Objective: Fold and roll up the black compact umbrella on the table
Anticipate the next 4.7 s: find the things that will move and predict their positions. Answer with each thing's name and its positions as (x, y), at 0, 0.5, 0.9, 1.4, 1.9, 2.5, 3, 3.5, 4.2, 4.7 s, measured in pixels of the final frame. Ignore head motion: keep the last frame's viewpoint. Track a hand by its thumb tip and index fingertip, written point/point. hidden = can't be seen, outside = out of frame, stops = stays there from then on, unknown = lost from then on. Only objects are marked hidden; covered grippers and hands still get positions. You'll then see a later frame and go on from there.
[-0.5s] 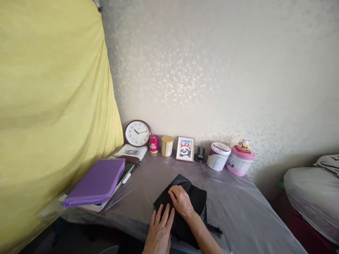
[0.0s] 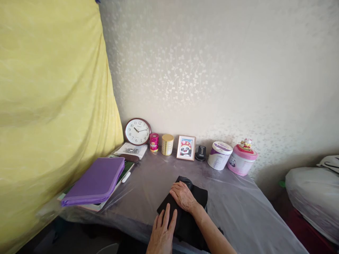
black compact umbrella: (184, 211) (185, 210) (185, 208) (184, 207) stops
left hand: (163, 239)/(176, 211) (162, 238)/(174, 211) (163, 237)/(175, 209) (162, 236)/(170, 209) (166, 232)/(170, 210) (167, 235)/(168, 211) (176, 223)/(180, 214) (173, 226)/(175, 206) (172, 226)/(174, 206) (171, 223)/(174, 205)

